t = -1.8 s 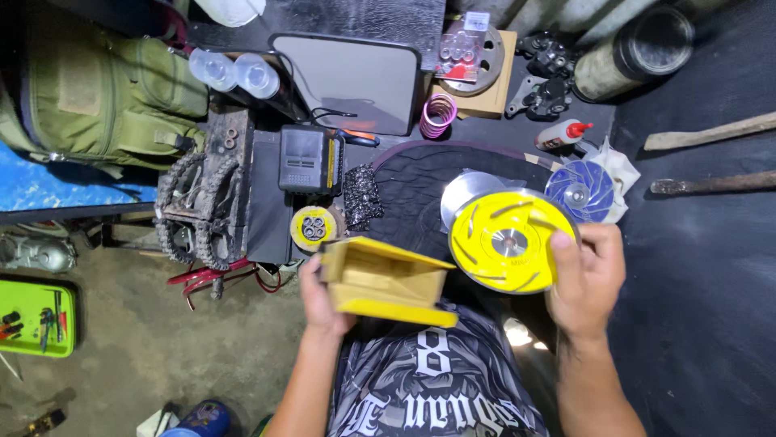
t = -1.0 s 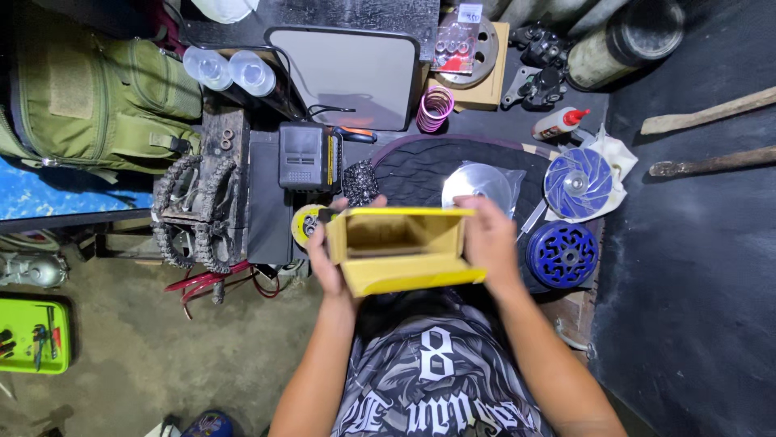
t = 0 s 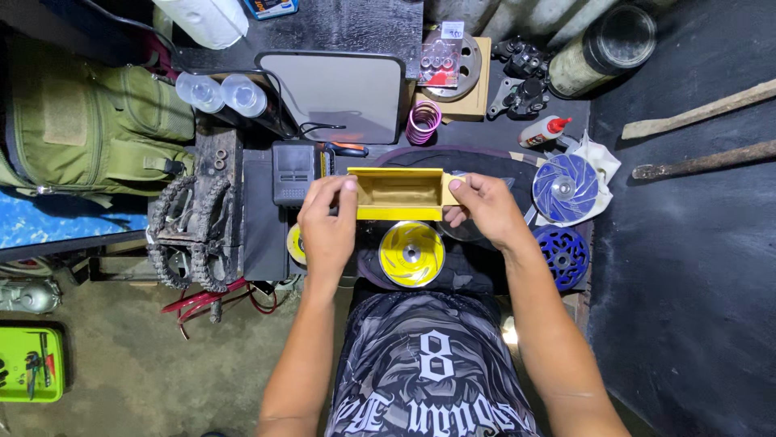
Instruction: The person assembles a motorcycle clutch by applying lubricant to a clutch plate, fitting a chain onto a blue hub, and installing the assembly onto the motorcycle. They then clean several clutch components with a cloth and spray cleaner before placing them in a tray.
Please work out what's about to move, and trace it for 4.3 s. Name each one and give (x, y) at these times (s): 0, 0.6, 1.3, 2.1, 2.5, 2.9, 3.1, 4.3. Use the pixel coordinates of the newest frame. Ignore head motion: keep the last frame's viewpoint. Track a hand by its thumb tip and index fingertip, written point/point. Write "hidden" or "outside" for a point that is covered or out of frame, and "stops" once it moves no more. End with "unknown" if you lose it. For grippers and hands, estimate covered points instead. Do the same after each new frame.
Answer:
blue finned pulley disc: (564, 188) (564, 188) (564, 188) (560, 187) (567, 189) (481, 175) (381, 181) (398, 202)
silver disc in clear plastic bag: (467, 225) (467, 225) (467, 225) (467, 225) (467, 225) (467, 225) (467, 225) (471, 207)
left hand: (349, 186)/(348, 179) (377, 211)/(343, 175) (381, 208)/(345, 175) (379, 208)/(344, 174) (379, 210)/(344, 174) (378, 211)/(342, 175) (378, 212)/(338, 176) (397, 216)/(389, 195)
right hand: (456, 184)/(447, 195) (447, 180)/(429, 183) (469, 211)/(507, 200) (569, 177)/(579, 147) (580, 182)/(588, 164) (520, 183)/(531, 162) (410, 189)/(400, 171) (477, 202)/(501, 205)

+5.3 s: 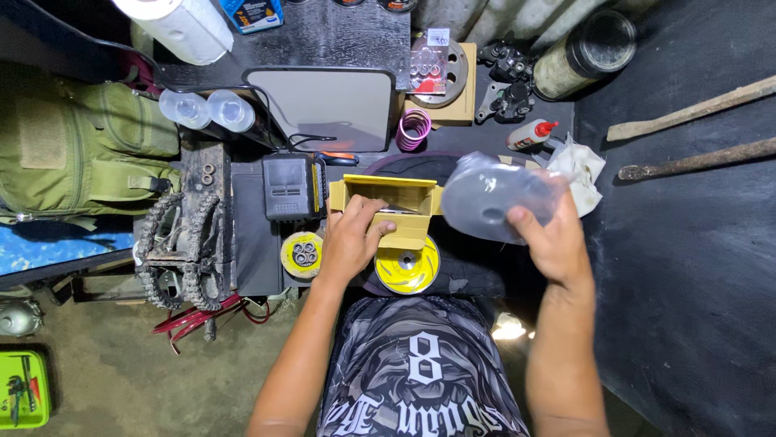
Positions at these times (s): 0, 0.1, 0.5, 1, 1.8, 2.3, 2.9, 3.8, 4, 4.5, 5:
yellow and black cardboard box: (390, 208) (379, 206) (379, 206) (391, 196) (392, 204) (390, 209) (395, 188) (399, 195) (439, 167) outside (342, 3)
silver disc in clear plastic bag: (495, 202) (446, 199) (379, 191) (367, 191) (378, 197) (389, 198) hidden hidden hidden hidden hidden
left hand: (393, 226)/(384, 205) (390, 225)/(384, 204) (391, 228)/(383, 206) (386, 226)/(378, 206) (379, 224)/(358, 191) (368, 224)/(353, 194) (363, 200)/(353, 188) (350, 180)/(358, 167) (356, 190)/(336, 123) outside outside
right hand: (513, 212)/(525, 179) (467, 223)/(476, 185) (397, 208)/(386, 174) (387, 220)/(368, 179) (392, 223)/(384, 189) (417, 228)/(421, 200) (417, 206)/(434, 186) (408, 220)/(419, 184) (441, 202)/(470, 143) (365, 8)/outside (375, 10)/outside

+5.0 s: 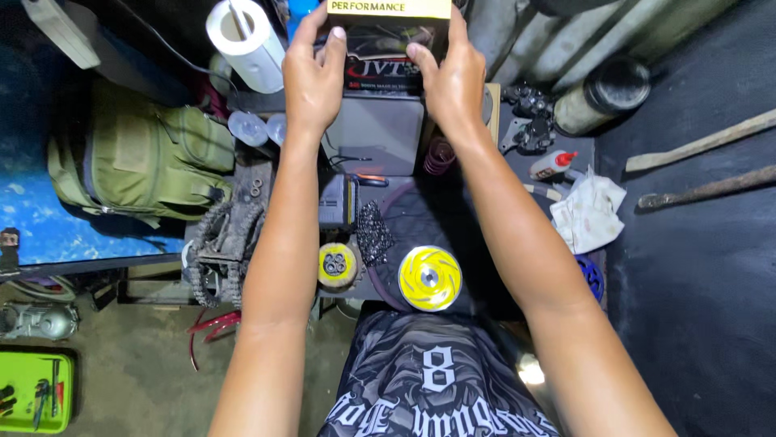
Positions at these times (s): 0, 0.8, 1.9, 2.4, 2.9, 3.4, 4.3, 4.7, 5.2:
yellow and black cardboard box: (386, 42) (384, 22) stops
yellow finned pulley disc with silver back: (429, 278) (441, 267) (450, 288) (370, 366) outside (402, 341) (415, 255) stops
white paper towel roll: (249, 45) (249, 45) hidden hidden hidden hidden (239, 31) (241, 39) (237, 50)
left hand: (337, 29)/(329, 2) (450, 284)/(435, 251) (377, 283)/(431, 240) (336, 345)/(360, 312) (280, 419)/(308, 384) (393, 296)/(415, 284) (245, 55)/(246, 38) (231, 57)/(228, 36) (245, 81)/(221, 36)
right hand: (413, 47)/outside (486, 242)/(488, 261) (485, 311)/(459, 270) (367, 429)/(351, 377) (340, 408)/(333, 367) (411, 364)/(411, 286) (264, 67)/(279, 43) (270, 45)/(273, 44) (287, 65)/(287, 55)

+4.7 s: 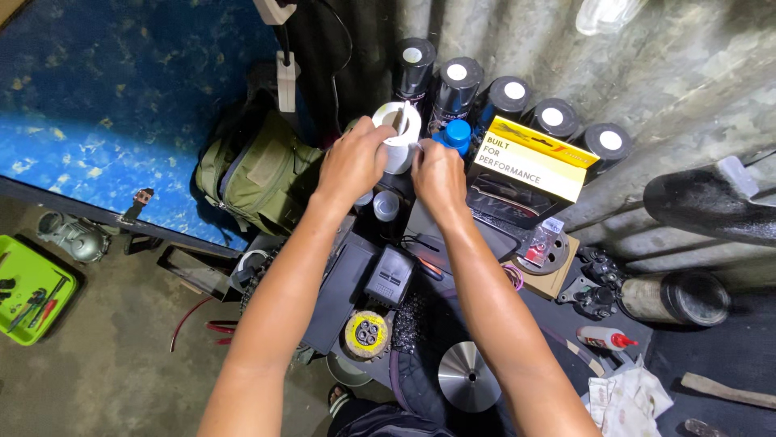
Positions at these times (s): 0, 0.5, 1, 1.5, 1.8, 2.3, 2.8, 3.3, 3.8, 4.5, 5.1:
yellow finned pulley disc with silver back: (470, 376) (470, 376) (470, 376) (470, 376) (470, 376) (472, 372) (485, 381) (507, 380) (509, 389) (394, 431) outside
white paper towel roll: (396, 134) (389, 139) (390, 141) (394, 138) (398, 132) (394, 159) (394, 159) (394, 159) (394, 159) hidden hidden
piece of white paper towel: hidden (419, 159) (440, 175) (431, 203) (425, 221) (508, 358) (515, 359) (540, 385) (535, 378) (409, 394) outside
left hand: (387, 147)/(393, 132) (384, 164)/(387, 129) (397, 168)/(389, 131) (397, 160)/(384, 135) (396, 163)/(391, 113) (450, 360)/(436, 347) (465, 351)/(472, 358) (474, 349)/(511, 362) (478, 335)/(528, 342) (387, 378)/(432, 374) (270, 434)/(308, 426)
right hand: (417, 148)/(418, 147) (428, 173)/(431, 166) (429, 173)/(450, 163) (411, 170)/(416, 172) (428, 234)/(421, 237) (468, 392)/(483, 360) (484, 395)/(498, 362) (488, 403)/(503, 373) (502, 391)/(535, 370) (376, 436)/(414, 393) outside

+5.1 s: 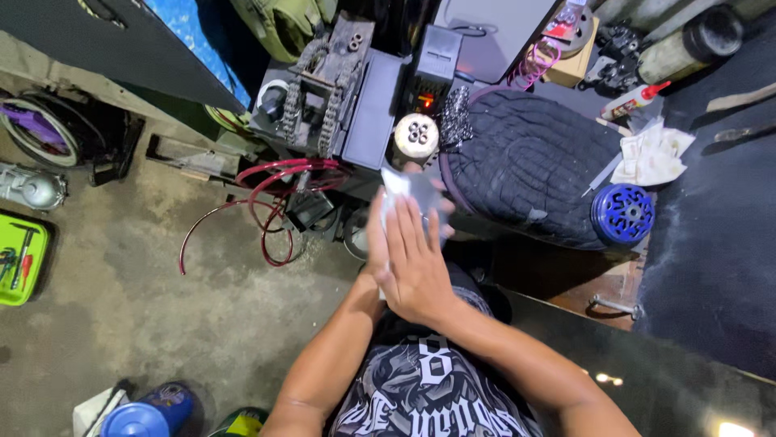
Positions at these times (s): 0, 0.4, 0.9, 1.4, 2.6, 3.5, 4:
yellow finned pulley disc with silver back: (415, 209) (416, 212) (496, 183) (544, 153) (529, 194) (548, 174) (562, 156)
piece of white paper towel: (395, 194) (439, 193) (507, 149) (542, 161) (552, 227) (588, 171) (564, 157)
left hand: (378, 184)/(418, 162) (368, 186)/(413, 161) (478, 161)/(511, 151) (503, 125)/(538, 113) (474, 158)/(505, 165) (518, 135)/(555, 127) (538, 121)/(569, 112)
right hand: (377, 265)/(397, 212) (423, 238)/(446, 191) (501, 198)/(508, 149) (546, 212)/(543, 167) (575, 198)/(549, 195) (592, 181)/(598, 156) (565, 192)/(561, 161)

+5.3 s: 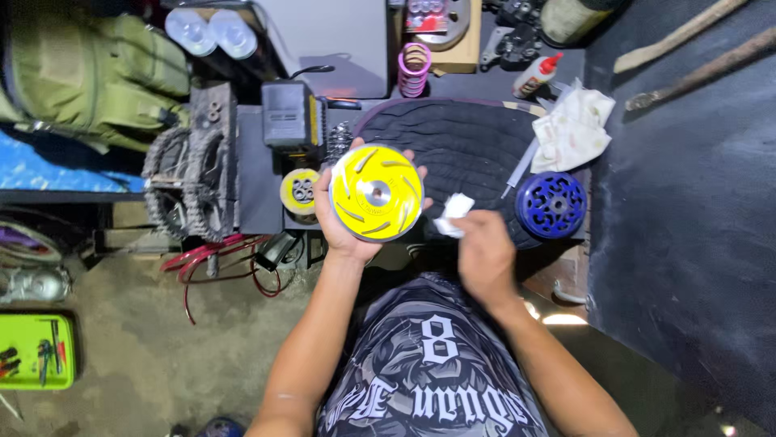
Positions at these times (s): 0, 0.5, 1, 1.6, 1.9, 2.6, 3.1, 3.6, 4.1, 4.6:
yellow finned pulley disc with silver back: (376, 193) (424, 177) (419, 172) stops
blue perforated clutch bell: (552, 205) (552, 205) (564, 206) (507, 202) (427, 234) (264, 316) (226, 322) (265, 288) (315, 270) (336, 272)
piece of white paper towel: (453, 215) (552, 235) (577, 274) (573, 286) (463, 227) (281, 307) (274, 355) (290, 311) (355, 250) (357, 246)
left hand: (326, 172)/(361, 142) (399, 152)/(415, 135) (566, 244)/(588, 178) (494, 158)/(541, 172) (397, 201)/(442, 204) (218, 315)/(267, 267) (186, 353)/(221, 272) (212, 289)/(262, 241) (253, 243)/(303, 220) (295, 245)/(341, 226)
right hand: (469, 239)/(459, 224) (561, 219)/(573, 219) (605, 277)/(584, 260) (586, 280)/(589, 270) (463, 235)/(468, 217) (301, 340)/(287, 324) (283, 355)/(267, 352) (298, 312)/(288, 303) (368, 252)/(354, 240) (379, 276)/(362, 263)

